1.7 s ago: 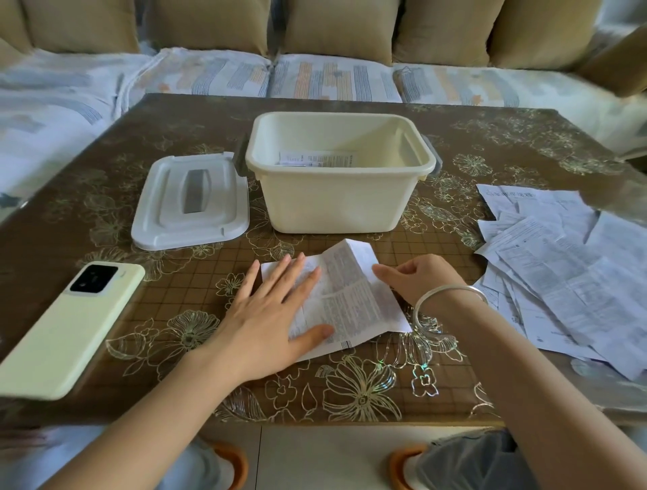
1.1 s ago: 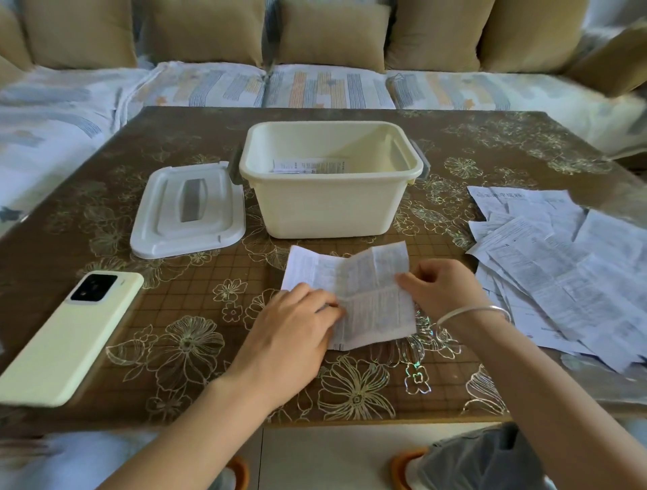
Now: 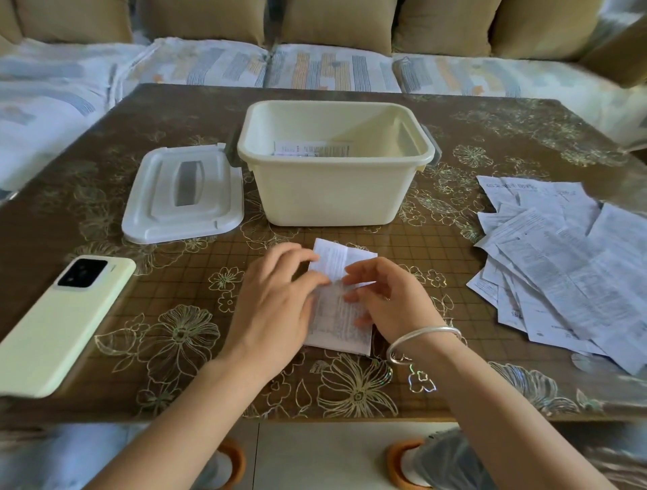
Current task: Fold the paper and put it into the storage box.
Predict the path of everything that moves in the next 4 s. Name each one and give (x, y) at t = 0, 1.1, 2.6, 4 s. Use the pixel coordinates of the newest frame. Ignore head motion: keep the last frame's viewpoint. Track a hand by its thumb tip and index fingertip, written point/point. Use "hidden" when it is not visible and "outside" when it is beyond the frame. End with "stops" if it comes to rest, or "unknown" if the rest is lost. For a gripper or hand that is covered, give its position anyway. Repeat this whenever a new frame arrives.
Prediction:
left hand: (303, 299)/(319, 279) (348, 355)/(335, 293) (330, 307)/(330, 290) (325, 298)/(320, 298)
right hand: (368, 289)/(348, 273) (373, 290)/(361, 289) (361, 299)/(395, 290) (375, 287)/(360, 255)

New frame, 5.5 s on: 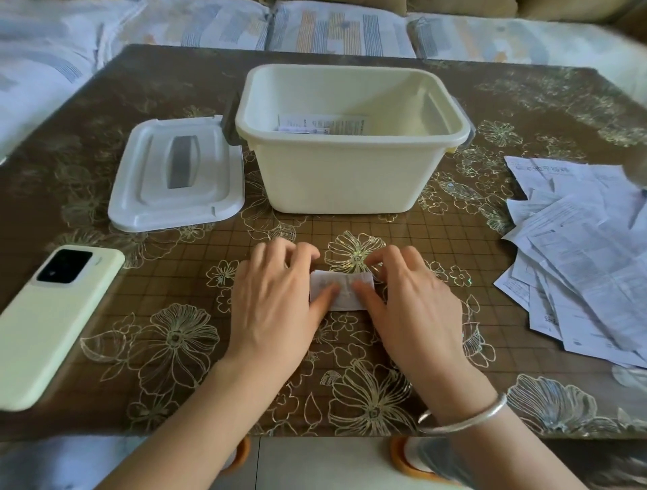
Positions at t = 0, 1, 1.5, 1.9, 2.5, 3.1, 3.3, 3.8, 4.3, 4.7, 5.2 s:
white printed paper leaflet: (342, 290) (335, 246) (336, 96) (304, 153) (292, 156) (291, 168) (298, 166) hidden hidden hidden hidden
small white leaflet with blue logo: hidden hidden hidden hidden hidden hidden hidden hidden (557, 225) (503, 273) (397, 312)
left hand: (339, 285)/(317, 255) (324, 255)/(319, 250) (288, 49)/(295, 69) (282, 85)/(295, 100) (277, 81)/(293, 101) (278, 81)/(294, 100) (275, 71)/(291, 92) (373, 50)/(388, 71) (507, 298)/(522, 300) (460, 316)/(486, 283) (351, 315)/(373, 303)
right hand: (356, 274)/(369, 255) (350, 236)/(354, 243) (342, 94)/(344, 86) (299, 150)/(304, 147) (301, 149)/(294, 150) (283, 171)/(290, 161) (292, 143)/(301, 145) (409, 155)/(407, 152) (574, 288)/(608, 251) (513, 300)/(521, 319) (407, 375)/(408, 307)

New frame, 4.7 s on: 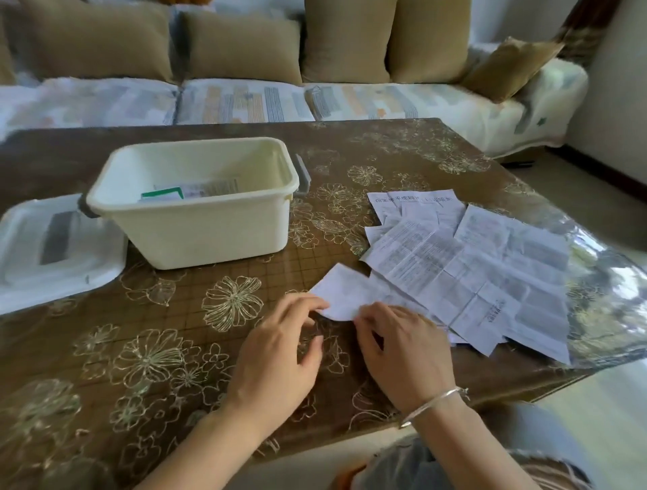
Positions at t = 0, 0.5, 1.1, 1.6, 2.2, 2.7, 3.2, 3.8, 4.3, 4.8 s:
small white leaflet with blue logo: (354, 294) (261, 347) (251, 343) (253, 343) (248, 343) (248, 337) (256, 350) (254, 349) (247, 354) (234, 330)
left hand: (319, 339)/(332, 306) (222, 359)/(237, 344) (220, 354)/(211, 364) (230, 353)/(214, 300) (215, 354)/(233, 309) (212, 364)/(230, 315) (232, 362)/(228, 365) (234, 356)/(217, 321) (241, 373)/(236, 351) (220, 325)/(223, 336)
right hand: (359, 316)/(369, 330) (249, 404)/(257, 341) (259, 352)/(273, 336) (271, 348)/(284, 309) (237, 372)/(250, 353) (279, 348)/(263, 347) (270, 357)/(288, 357) (267, 346)/(275, 314) (254, 365)/(256, 349) (242, 318)/(246, 325)

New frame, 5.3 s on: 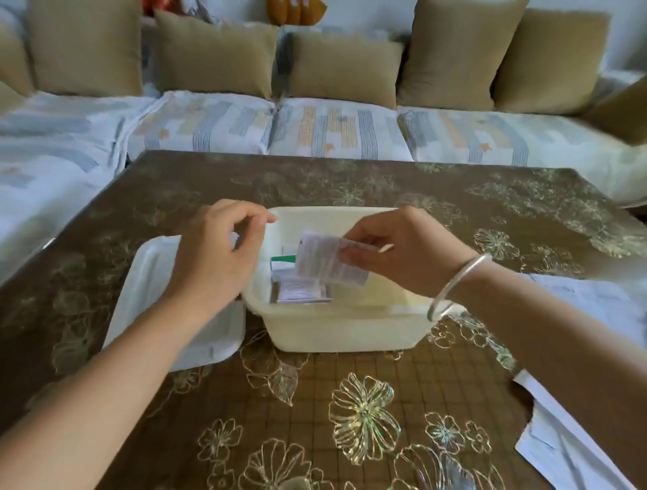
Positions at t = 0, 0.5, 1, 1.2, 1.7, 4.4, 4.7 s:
small white leaflet with blue logo: (333, 259) (313, 276) (305, 315) (297, 316) (305, 319) hidden hidden
left hand: (257, 214)/(275, 219) (262, 230)/(289, 240) (262, 232)/(289, 245) (260, 232)/(287, 245) (260, 231)/(285, 246) (330, 270)/(310, 264) (290, 240)/(290, 244)
right hand: (338, 250)/(338, 250) (314, 249)/(310, 250) (304, 314)/(311, 302) (293, 308)/(313, 296) (303, 264)/(313, 254) (339, 313)/(333, 318) (315, 265)/(313, 258)

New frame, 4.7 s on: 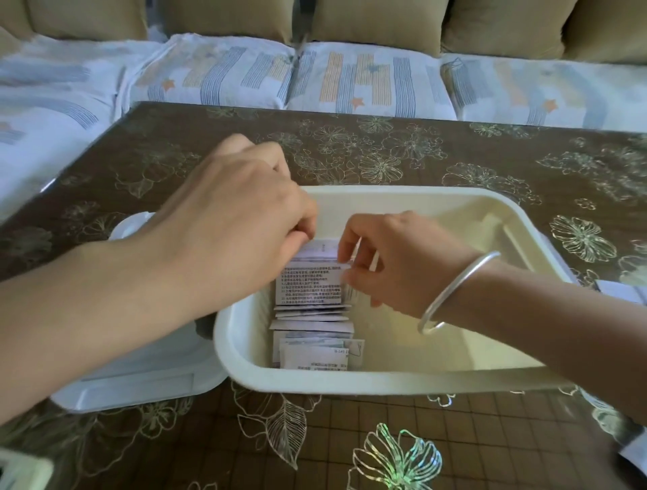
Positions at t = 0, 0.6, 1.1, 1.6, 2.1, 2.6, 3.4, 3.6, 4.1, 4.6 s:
folded leaflet with dense black text: (309, 284) (317, 303) (344, 283) (346, 280) (372, 286) (338, 294) (323, 288) (325, 282) (331, 287) hidden
left hand: (304, 233)/(304, 240) (310, 236)/(314, 247) (306, 273)/(309, 289) (285, 261)/(283, 275) (293, 270)/(308, 278) (318, 314)/(290, 295) (309, 314)/(299, 288) (311, 306)/(306, 273) (321, 276)/(317, 270) (310, 285)/(320, 287)
right hand: (339, 270)/(337, 259) (318, 293)/(335, 284) (356, 259)/(349, 263) (338, 316)/(345, 262) (342, 270)/(351, 254) (341, 274)/(341, 260) (368, 288)/(374, 302) (369, 289)/(372, 291) (355, 270)/(361, 269) (339, 276)/(365, 284)

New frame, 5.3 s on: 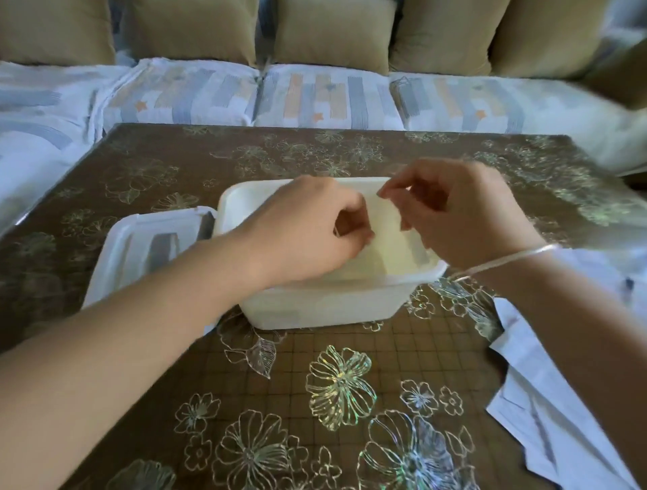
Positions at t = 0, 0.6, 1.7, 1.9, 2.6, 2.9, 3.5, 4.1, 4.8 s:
long white creased printed sheet: hidden (625, 411) (393, 487) (378, 465) (378, 463) (365, 465) (372, 483) (375, 468) (368, 473)
left hand: (373, 232)/(367, 238) (485, 423)/(487, 429) outside/(344, 463) (346, 459)/(318, 442) (373, 482)/(351, 431) outside/(357, 419) outside/(355, 421) outside/(349, 422) outside
right hand: (388, 192)/(380, 199) (535, 409)/(542, 378) outside/(459, 462) (426, 467)/(457, 410) (418, 465)/(410, 417) (382, 469)/(377, 397) outside/(369, 483) outside outside

